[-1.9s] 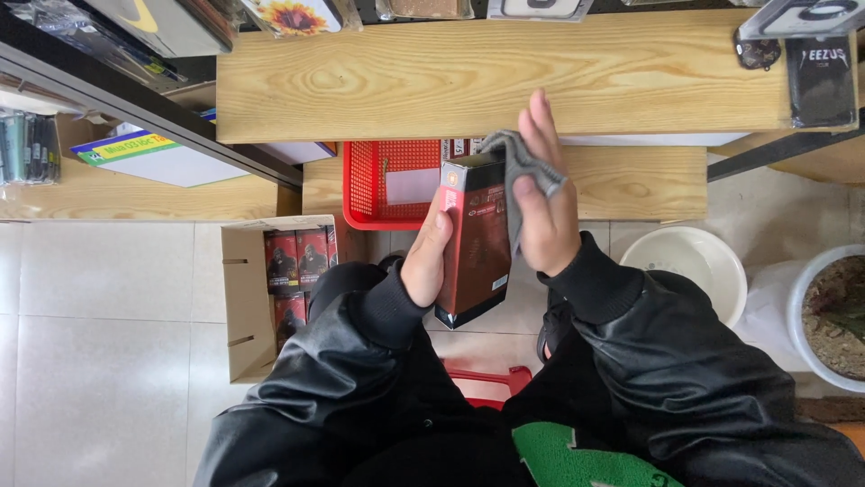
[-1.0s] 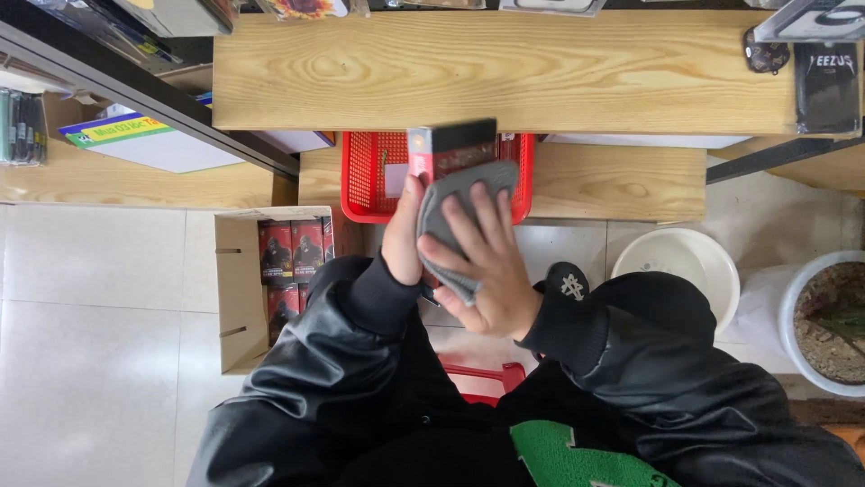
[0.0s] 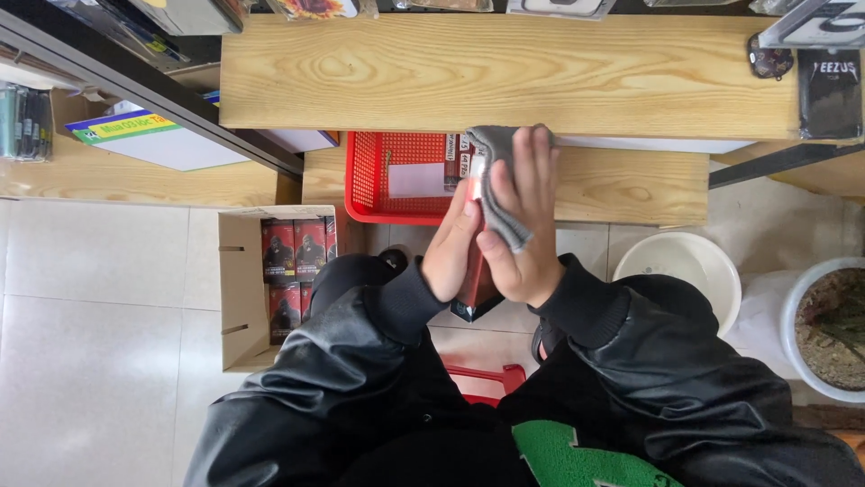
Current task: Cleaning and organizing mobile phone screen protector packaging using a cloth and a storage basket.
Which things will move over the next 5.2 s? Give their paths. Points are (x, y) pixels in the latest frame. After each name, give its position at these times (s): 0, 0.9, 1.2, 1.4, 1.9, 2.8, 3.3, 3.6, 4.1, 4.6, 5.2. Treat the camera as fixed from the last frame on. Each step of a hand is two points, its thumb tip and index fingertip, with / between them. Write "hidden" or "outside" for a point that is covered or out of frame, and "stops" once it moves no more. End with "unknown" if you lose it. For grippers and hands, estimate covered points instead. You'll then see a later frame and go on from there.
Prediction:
red and black screen protector box: (476, 243) (481, 255) (506, 222) (513, 222) (499, 239) (454, 164) (382, 148) (449, 171) (441, 174) (423, 156) (405, 159)
gray cleaning cloth: (503, 183) (511, 173) (573, 184) (566, 202) (547, 221) (469, 216) (495, 214) (565, 170) (576, 169) (527, 216) (529, 206)
left hand: (472, 205)/(490, 175) (474, 210)/(492, 172) (485, 242)/(506, 171) (496, 245)/(507, 173) (504, 264)/(526, 196) (413, 158)/(455, 150) (358, 135)/(363, 113) (482, 199)/(460, 157) (470, 206)/(449, 160) (429, 182)/(450, 153) (435, 192)/(431, 149)
right hand: (484, 233)/(498, 161) (493, 223)/(498, 159) (606, 177)/(565, 117) (595, 263)/(544, 182) (551, 294)/(506, 231) (442, 284)/(425, 224) (534, 189)/(504, 166) (569, 177)/(545, 136) (597, 187)/(580, 121) (530, 286)/(522, 196) (502, 243)/(507, 176)

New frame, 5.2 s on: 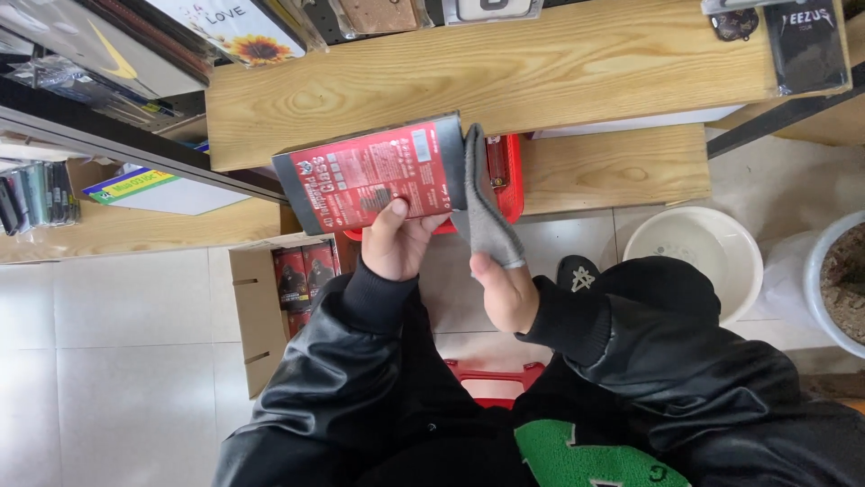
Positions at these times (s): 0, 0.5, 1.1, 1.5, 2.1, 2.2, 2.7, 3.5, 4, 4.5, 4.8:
red and black screen protector box: (373, 176) (436, 211) (423, 157) (347, 168) (395, 197) (390, 198) (409, 234) (375, 192) (379, 190) (421, 179) (449, 176)
gray cleaning cloth: (484, 206) (549, 164) (433, 198) (405, 251) (481, 227) (461, 267) (482, 244) (623, 85) (635, 74) (630, 75) (634, 68)
left hand: (406, 204)/(398, 163) (475, 242)/(449, 192) (369, 171)/(437, 160) (304, 173)/(366, 133) (288, 210)/(340, 139) (289, 211)/(338, 141) (307, 221)/(327, 157) (363, 250)/(361, 172) (359, 231)/(376, 168) (427, 213)/(393, 150) (465, 225)/(419, 153)
right hand: (463, 245)/(460, 180) (548, 215)/(533, 162) (420, 278)/(394, 221) (416, 316)/(381, 275) (507, 168)/(462, 151) (480, 211)/(442, 203) (506, 191)/(467, 181) (697, 65)/(650, 49) (683, 51)/(664, 52) (660, 51)/(671, 102) (611, 79)/(611, 53)

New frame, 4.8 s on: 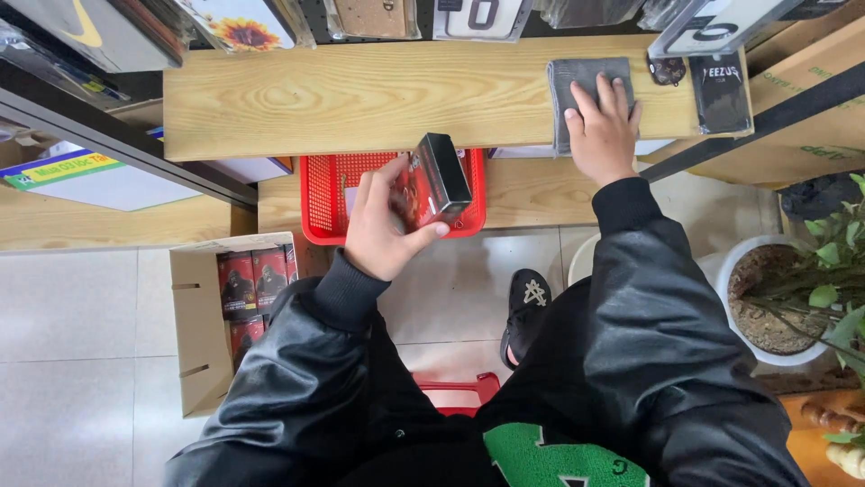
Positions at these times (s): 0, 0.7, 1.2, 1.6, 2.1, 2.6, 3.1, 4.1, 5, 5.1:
red and black screen protector box: (432, 183) (448, 224) (451, 176) (420, 191) (423, 193) (435, 185) (420, 191) (403, 183) (355, 106) (357, 104)
white paper sleeve: hidden hidden hidden hidden hidden hidden hidden (474, 151) (471, 164) (469, 167)
left hand: (447, 229)/(403, 159) (446, 237)/(476, 189) (474, 219)/(427, 130) (439, 224)/(445, 149) (435, 222)/(448, 151) (449, 217)/(448, 172) (467, 226)/(405, 210) (429, 212)/(426, 128) (389, 82)/(323, 72) (388, 80)/(328, 64)
right hand: (572, 110)/(571, 88) (487, 206)/(483, 137) (458, 179)/(475, 147) (474, 190)/(476, 144) (507, 188)/(491, 124) (490, 183)/(468, 162) (462, 295)/(461, 271) (514, 156)/(520, 165) (513, 127)/(511, 129) (514, 129)/(514, 126)

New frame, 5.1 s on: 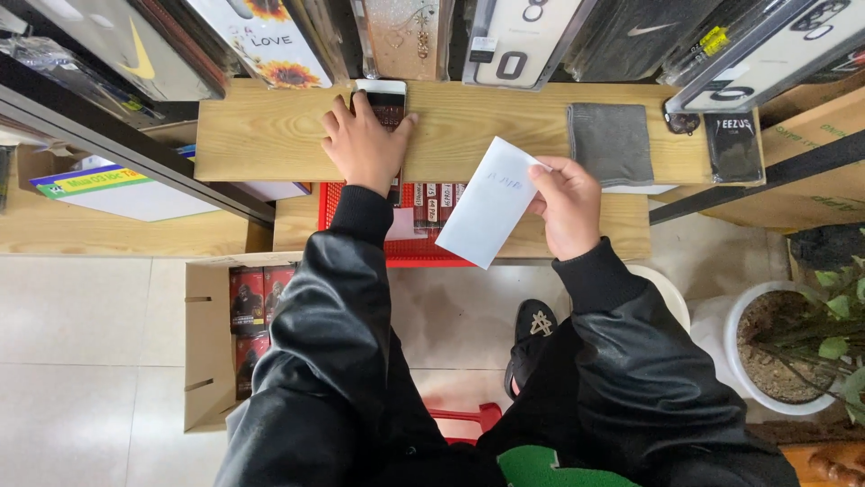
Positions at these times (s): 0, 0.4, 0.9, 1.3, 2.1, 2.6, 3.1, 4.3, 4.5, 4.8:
white paper sleeve: (488, 202) (476, 234) (440, 229) (446, 244) (434, 234) (449, 261) (484, 297) (497, 309) stops
black glass screen protector: hidden hidden hidden hidden (429, 159) (453, 186) (506, 233) (522, 231) (533, 226) (532, 230)
left hand: (413, 114)/(357, 96) (498, 231)/(493, 220) (428, 209)/(464, 185) (416, 215)/(486, 227) (385, 209)/(480, 217) (408, 220)/(489, 233) (473, 251)/(534, 276) (484, 272)/(543, 286) (491, 277)/(548, 287) (496, 281)/(547, 278)
right hand: (534, 168)/(533, 165) (511, 188)/(513, 176) (447, 272)/(450, 294) (440, 284)/(442, 284) (444, 277)/(437, 281) (509, 222)/(489, 208) (515, 219)/(516, 229) (552, 201)/(499, 190) (570, 191)/(515, 184) (569, 195)/(509, 196)

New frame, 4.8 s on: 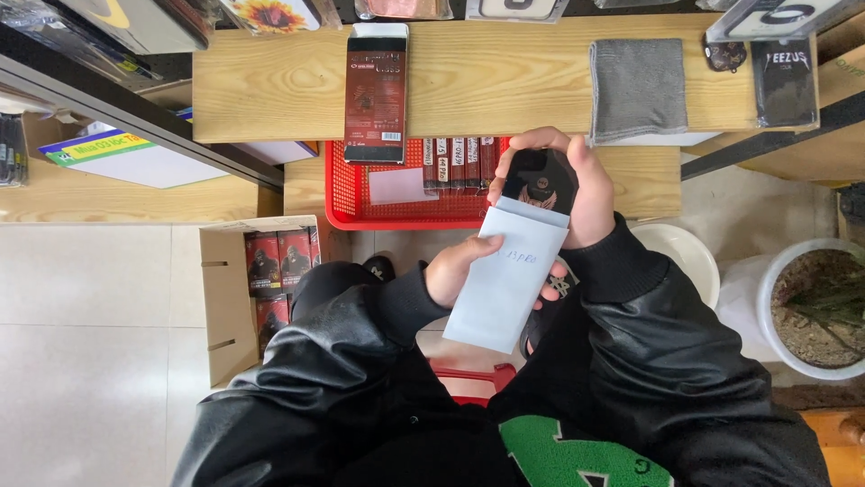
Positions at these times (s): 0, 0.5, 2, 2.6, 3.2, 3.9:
white paper sleeve: (506, 275) (520, 257) (452, 270) (426, 240) (409, 220) (420, 233)
black glass screen protector: (541, 183) (561, 165) (488, 255) (460, 234) (433, 212) (443, 223)
left hand: (501, 240)/(559, 236) (512, 295)/(527, 269) (456, 204)/(516, 218) (430, 185)/(472, 188) (387, 172)/(448, 166) (411, 187)/(464, 175)
right hand: (583, 141)/(516, 146) (614, 117)/(538, 128) (533, 160)/(483, 140) (492, 216)/(465, 151) (452, 297)/(412, 236) (463, 272)/(419, 230)

